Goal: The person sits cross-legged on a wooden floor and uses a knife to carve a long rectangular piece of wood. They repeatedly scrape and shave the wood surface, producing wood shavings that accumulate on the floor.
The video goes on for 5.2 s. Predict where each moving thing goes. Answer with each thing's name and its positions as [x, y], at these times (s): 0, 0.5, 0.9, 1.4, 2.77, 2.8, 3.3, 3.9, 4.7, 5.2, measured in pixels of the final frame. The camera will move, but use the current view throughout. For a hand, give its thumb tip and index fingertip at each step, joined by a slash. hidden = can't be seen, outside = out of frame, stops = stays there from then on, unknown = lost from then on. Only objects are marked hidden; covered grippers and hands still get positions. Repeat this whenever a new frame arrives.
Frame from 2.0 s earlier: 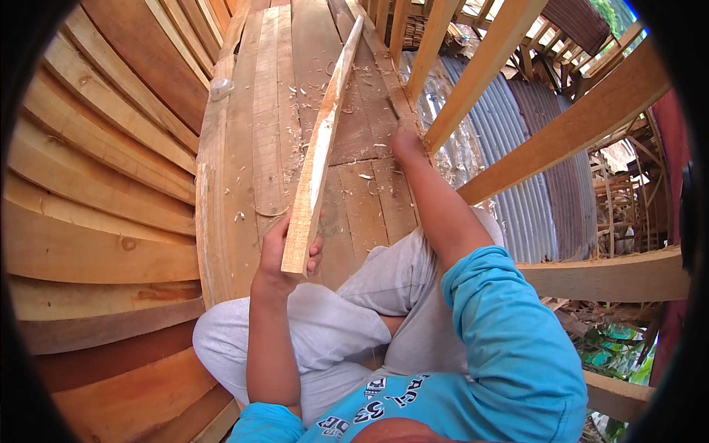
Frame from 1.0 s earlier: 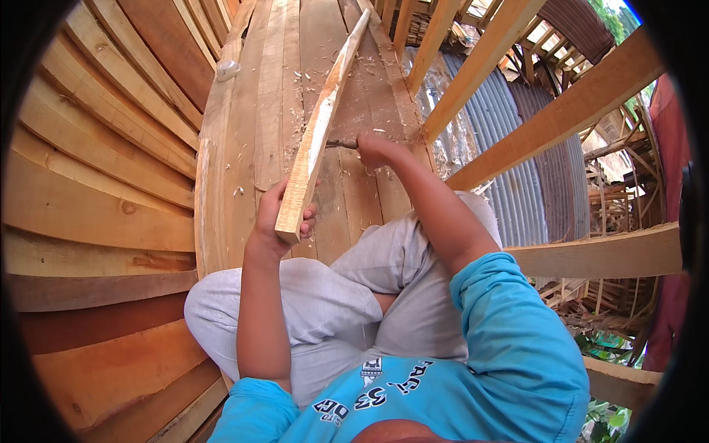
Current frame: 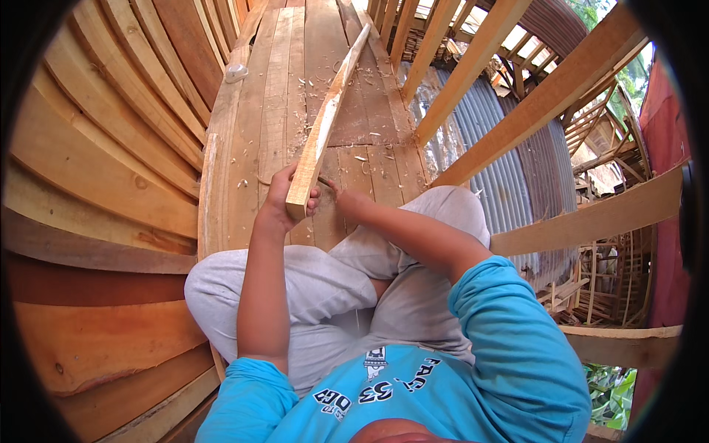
knife: [326, 183] [355, 154] [361, 160] [358, 167] hidden hidden hidden [359, 156] [391, 157] [398, 144]
right hand: [343, 210]/[331, 178] [371, 191]/[364, 167] [377, 201]/[376, 164] [362, 198]/[362, 176] [390, 172]/[396, 165] [389, 172]/[396, 167] [384, 171]/[387, 168] [359, 185]/[361, 177] [380, 176]/[388, 156] [384, 158]/[390, 142]

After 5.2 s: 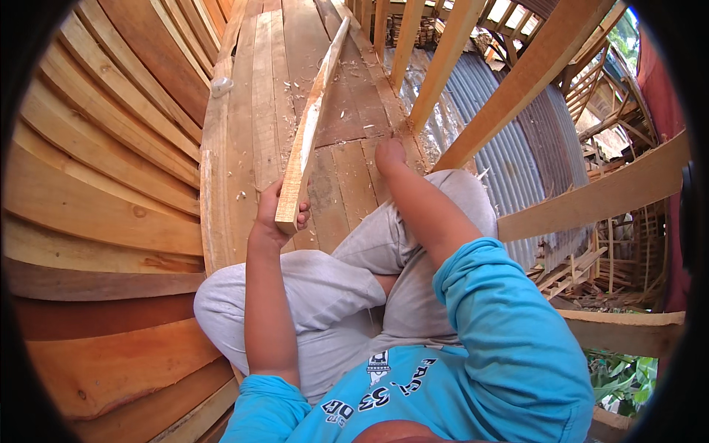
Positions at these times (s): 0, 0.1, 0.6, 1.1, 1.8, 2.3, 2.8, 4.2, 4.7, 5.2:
long wooden stick: [308, 122] [308, 123] [304, 119] [308, 114] [301, 115] [302, 116] [307, 114] [316, 108] stops
knife: [392, 134] [361, 119] [322, 127] [282, 137] [363, 75] [342, 85] [338, 94] hidden hidden [380, 72]
left hand: [285, 176]/[308, 182] [287, 175]/[310, 181] [279, 172]/[310, 176] [287, 169]/[316, 168] [280, 168]/[318, 171] [269, 168]/[314, 172] [274, 166]/[316, 172] [285, 161]/[321, 172] [282, 170]/[320, 178] [281, 171]/[319, 177]
right hand: [380, 150]/[384, 133] [372, 146]/[370, 126] [372, 134]/[375, 121] [309, 153]/[295, 132] [371, 100]/[368, 88] [347, 98]/[347, 91] [360, 107]/[343, 95] [399, 122]/[401, 105] [388, 111]/[389, 102] [384, 94]/[382, 80]

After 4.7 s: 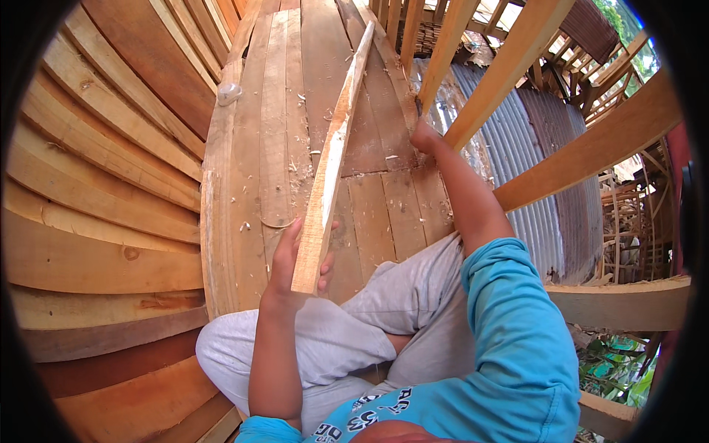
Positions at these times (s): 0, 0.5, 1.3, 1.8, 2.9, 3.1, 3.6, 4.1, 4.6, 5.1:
long wooden stick: [335, 146] [336, 144] [332, 150] [341, 142] [329, 166] [320, 174] [321, 173] [311, 176] [327, 157] [350, 166]
knife: hidden [412, 89] [410, 97] [396, 110] [342, 111] [331, 119] [333, 114] [299, 159] [320, 136] [363, 114]
left hand: [296, 218]/[339, 226] [295, 219]/[338, 224] [297, 220]/[340, 227] [339, 235]/[338, 228] [274, 260]/[304, 253] [264, 253]/[298, 250] [261, 252]/[309, 242] [268, 245]/[322, 243] [278, 242]/[324, 239] [325, 282]/[336, 247]
right hand: [416, 134]/[418, 123] [414, 115]/[413, 98] [413, 113]/[423, 111] [396, 107]/[394, 121] [365, 133]/[363, 146] [357, 143]/[353, 153] [348, 132]/[368, 162] [328, 163]/[355, 185] [338, 148]/[360, 167] [355, 131]/[371, 153]

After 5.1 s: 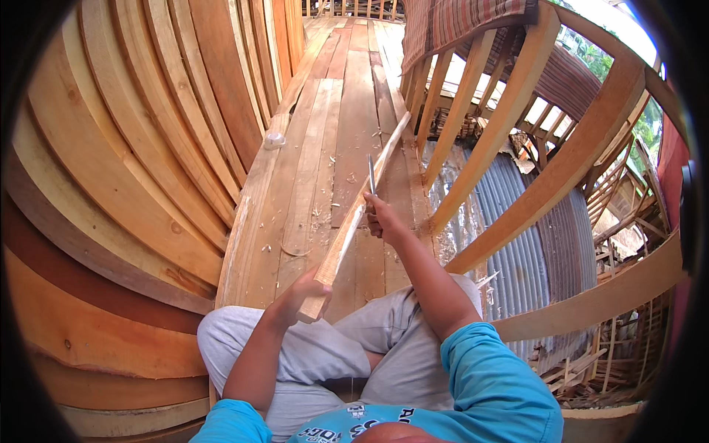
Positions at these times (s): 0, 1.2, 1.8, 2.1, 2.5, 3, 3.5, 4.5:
long wooden stick: [357, 210] [363, 229] [364, 226] [364, 228] [363, 229] [363, 224] [365, 209] [348, 221]
knife: [372, 181] [380, 187] [378, 188] [376, 191] [372, 189] [383, 187] [390, 173] [369, 180]
left hand: [325, 286]/[336, 270] [334, 284]/[342, 279] [335, 287]/[343, 282] [334, 288]/[342, 284] [334, 287]/[343, 282] [335, 279]/[342, 274] [333, 265]/[343, 260] [308, 285]/[321, 276]
right hand: [365, 193]/[374, 211] [364, 205]/[373, 217] [361, 211]/[371, 222] [361, 212]/[369, 224] [362, 211]/[368, 220] [364, 198]/[375, 214] [365, 186]/[375, 202] [346, 196]/[359, 214]

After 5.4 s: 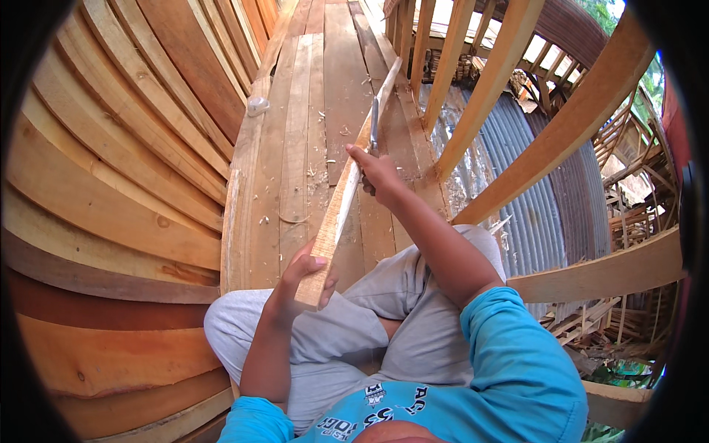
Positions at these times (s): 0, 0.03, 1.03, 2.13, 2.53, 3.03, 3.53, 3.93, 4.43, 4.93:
long wooden stick: [350, 175] [349, 175] [338, 177] [322, 186] [315, 184] [322, 177] [329, 173] [330, 175] [320, 181] [323, 180]
knife: [374, 127] [374, 128] [364, 128] [288, 225] [292, 224] [280, 219] [281, 211] [293, 216] [283, 219] [278, 223]
left hand: [318, 257]/[339, 243] [317, 258]/[339, 244] [304, 250]/[328, 243] [287, 235]/[307, 236] [276, 238]/[297, 238] [277, 228]/[301, 229] [285, 225]/[299, 229] [293, 220]/[311, 222] [286, 230]/[307, 231] [286, 234]/[310, 233]
right hand: [348, 148]/[359, 165] [348, 148]/[360, 165] [342, 148]/[363, 164] [317, 207]/[341, 229] [323, 202]/[342, 218] [315, 201]/[335, 220] [310, 200]/[332, 218] [317, 210]/[343, 210] [319, 204]/[343, 222] [317, 206]/[338, 226]

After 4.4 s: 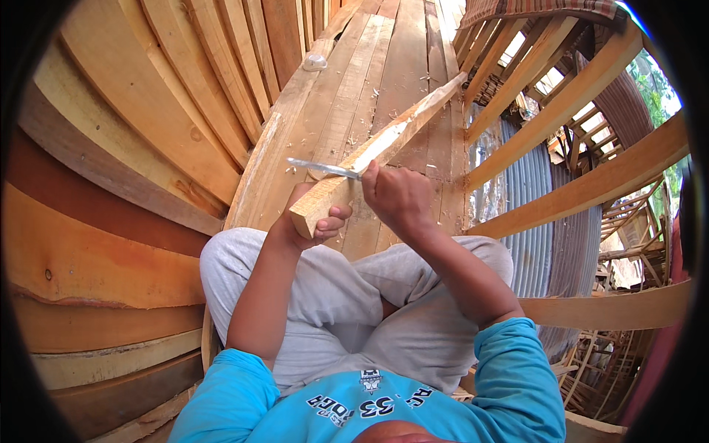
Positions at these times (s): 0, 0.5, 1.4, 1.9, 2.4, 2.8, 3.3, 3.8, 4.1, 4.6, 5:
long wooden stick: [381, 146] [385, 146] [391, 155] [391, 148] [382, 146] [384, 149] [388, 147] [398, 152] [390, 150] stops
knife: [330, 169] [325, 171] [410, 148] [367, 145] [349, 155] [376, 140] [375, 141] [404, 133] [368, 152] [393, 140] [368, 158]
left hand: [329, 180]/[351, 188] [330, 184]/[356, 190] [340, 185]/[371, 189] [330, 171]/[377, 189] [318, 170]/[362, 187] [325, 170]/[369, 190] [327, 173]/[370, 192] [340, 176]/[380, 197] [337, 177]/[377, 198] [342, 177]/[381, 199] [344, 176]/[383, 198]
right hand: [373, 167]/[385, 192] [371, 168]/[381, 194] [410, 152]/[419, 162] [390, 159]/[398, 179] [388, 148]/[394, 171] [410, 141]/[412, 160] [410, 140]/[413, 158] [432, 140]/[433, 157] [414, 146]/[416, 168] [419, 144]/[422, 164] [425, 137]/[428, 156]

